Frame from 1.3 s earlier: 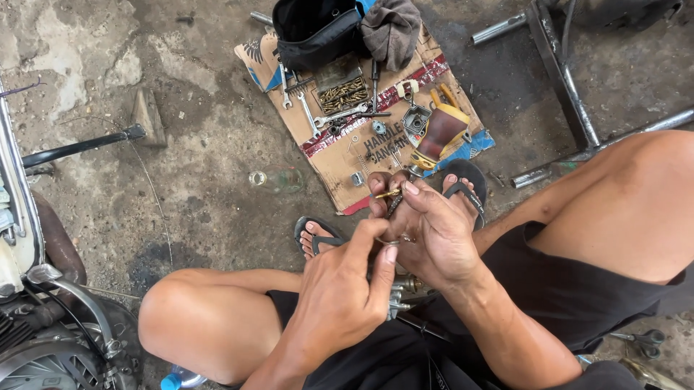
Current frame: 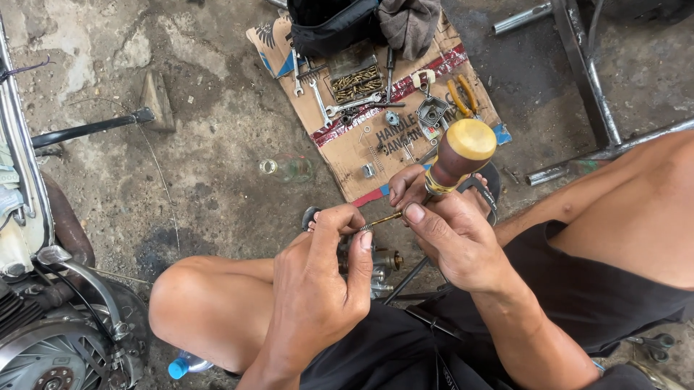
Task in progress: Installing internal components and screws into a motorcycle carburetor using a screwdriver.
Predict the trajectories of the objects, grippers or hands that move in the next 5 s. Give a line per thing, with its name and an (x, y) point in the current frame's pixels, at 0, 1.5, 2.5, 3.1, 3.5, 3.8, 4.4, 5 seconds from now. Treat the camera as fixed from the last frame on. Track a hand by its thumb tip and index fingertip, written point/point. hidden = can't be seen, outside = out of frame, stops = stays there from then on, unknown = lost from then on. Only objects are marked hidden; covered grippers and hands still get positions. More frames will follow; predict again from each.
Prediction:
yellow and brown screwdriver: (451, 168) (449, 192) (461, 179) (467, 186) (451, 205) (459, 157) (458, 195) (452, 178)
silver carburetor body: (374, 266) (387, 269) (396, 255) (395, 268) (402, 274) (401, 271) (396, 275) (406, 273)
brass needle screw with spring: (385, 219) (383, 238) (403, 249) (398, 249) (395, 245) (404, 245) (394, 242) (410, 247)
left hand: (363, 238)/(359, 223) (375, 249)/(369, 234) (397, 258)/(385, 258) (384, 258)/(380, 256) (392, 254)/(387, 257) (387, 249)/(383, 255) (387, 258)/(380, 244) (392, 253)/(391, 254)
right hand: (414, 208)/(416, 227) (406, 237)/(399, 231) (410, 212)/(413, 238) (410, 264)/(406, 230) (405, 246)/(406, 242) (427, 207)/(403, 188) (407, 245)/(408, 232) (413, 205)/(408, 225)

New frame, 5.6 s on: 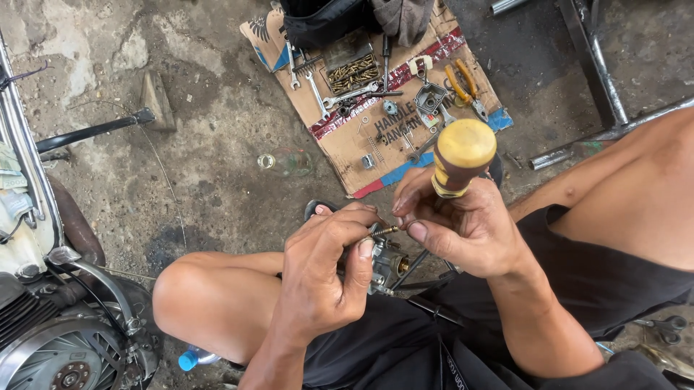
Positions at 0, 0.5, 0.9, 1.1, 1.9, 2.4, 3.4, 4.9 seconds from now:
yellow and brown screwdriver: (457, 167) (448, 189) (471, 170) (469, 184) (411, 210) (414, 202) (380, 222) (454, 207)
silver carburetor body: (383, 263) (383, 260) (363, 250) (335, 223) (329, 216) (327, 212) (331, 209) (368, 220)
brass needle screw with spring: (385, 231) (383, 229) (389, 219) (386, 227) (357, 228) (358, 219) hidden hidden
left hand: (366, 240)/(369, 239) (367, 238)/(368, 236) (327, 220)/(347, 207) (275, 190)/(308, 190) (266, 190)/(298, 188) (268, 196)/(296, 191) (279, 190)/(319, 177) (317, 189)/(360, 184)
right hand: (412, 228)/(401, 213) (397, 230)/(400, 218) (398, 228)/(400, 216) (387, 232)/(387, 220) (370, 226)/(370, 221) (376, 216)/(375, 209) (365, 222)/(363, 220) (394, 215)/(387, 210)

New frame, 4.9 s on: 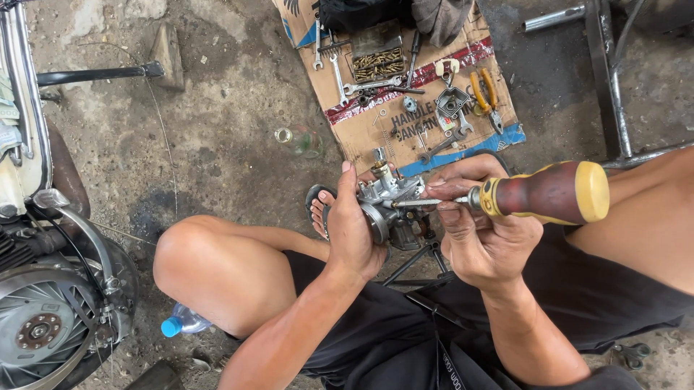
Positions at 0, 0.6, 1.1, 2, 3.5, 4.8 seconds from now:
yellow and brown screwdriver: (510, 196) (501, 206) (501, 189) (493, 197) (488, 191) (488, 188)
right hand: (445, 196)/(435, 192) (424, 203)/(432, 196) (417, 201)/(432, 191) (420, 201)/(435, 190) (422, 196)/(423, 190) (418, 193)/(424, 197)

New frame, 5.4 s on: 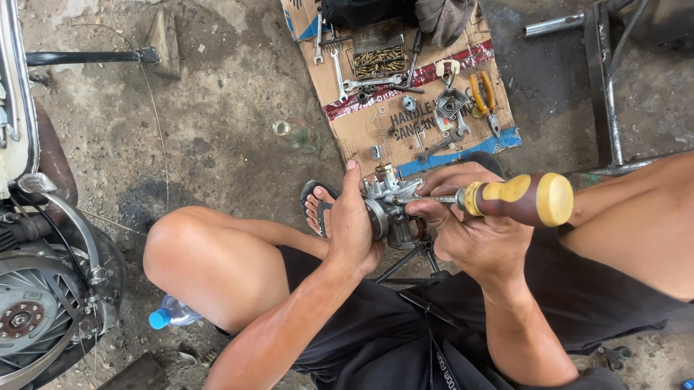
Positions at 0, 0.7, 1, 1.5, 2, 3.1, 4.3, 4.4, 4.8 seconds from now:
yellow and brown screwdriver: (490, 199) (490, 202) (488, 192) (487, 196) (480, 193) (448, 200) (439, 181) stops
silver carburetor body: (388, 206) (386, 205) (385, 204) (387, 205) (391, 207) (373, 198) (352, 184) stops
left hand: (353, 161)/(390, 173) (351, 161)/(387, 172) (351, 158)/(387, 170) (349, 162)/(384, 171) (355, 162)/(387, 174) (338, 160)/(357, 180) (311, 148)/(345, 155) stops
right hand: (410, 200)/(432, 194) (414, 198)/(429, 197) (418, 194)/(422, 196) (449, 205)/(478, 145) (468, 215)/(464, 164) (446, 215)/(450, 185) (439, 191)/(439, 161) (438, 203)/(439, 164) (441, 193)/(442, 166)

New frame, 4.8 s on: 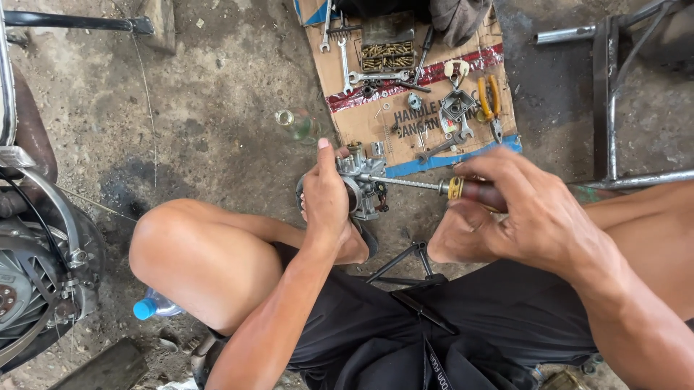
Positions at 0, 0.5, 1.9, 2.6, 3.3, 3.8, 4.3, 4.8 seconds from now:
yellow and brown screwdriver: (460, 188) (457, 186) (452, 196) (448, 199) (452, 199) (455, 196) (462, 194) (506, 137)
silver carburetor body: (361, 182) (361, 183) (358, 184) (357, 183) (365, 187) (373, 190) (375, 188) (389, 165)
left hand: (322, 145)/(355, 152) (322, 145)/(352, 152) (322, 144)/(354, 155) (319, 144)/(350, 152) (332, 145)/(360, 158) (344, 146)/(357, 165) (342, 148)/(368, 156) (346, 148)/(372, 134)
right hand: (459, 202)/(462, 174) (452, 215)/(461, 175) (447, 217)/(454, 180) (441, 218)/(456, 189) (448, 215)/(454, 196) (455, 214)/(458, 188) (458, 195)/(477, 183) (508, 152)/(531, 139)

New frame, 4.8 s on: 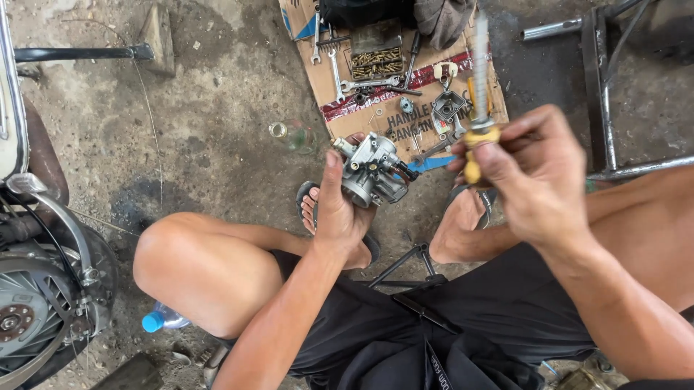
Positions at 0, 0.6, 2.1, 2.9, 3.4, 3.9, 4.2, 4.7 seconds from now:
yellow and brown screwdriver: (480, 135) (462, 130) (434, 194) (424, 204) (430, 199) (428, 202) (430, 198) (424, 208)
silver carburetor body: (374, 169) (403, 161) (324, 143) (325, 145) (333, 145) (337, 146) stops
left hand: (330, 156)/(357, 140) (384, 182)/(375, 146) (316, 163)/(300, 138) (314, 163)/(298, 140) (319, 156)/(309, 141) (318, 152)/(313, 140) stops
right hand: (483, 149)/(505, 136) (462, 152)/(476, 129) (429, 207)/(431, 184) (418, 217)/(421, 195) (438, 206)/(417, 200) (434, 216)/(411, 201) (422, 205)/(436, 160) (421, 217)/(424, 188)

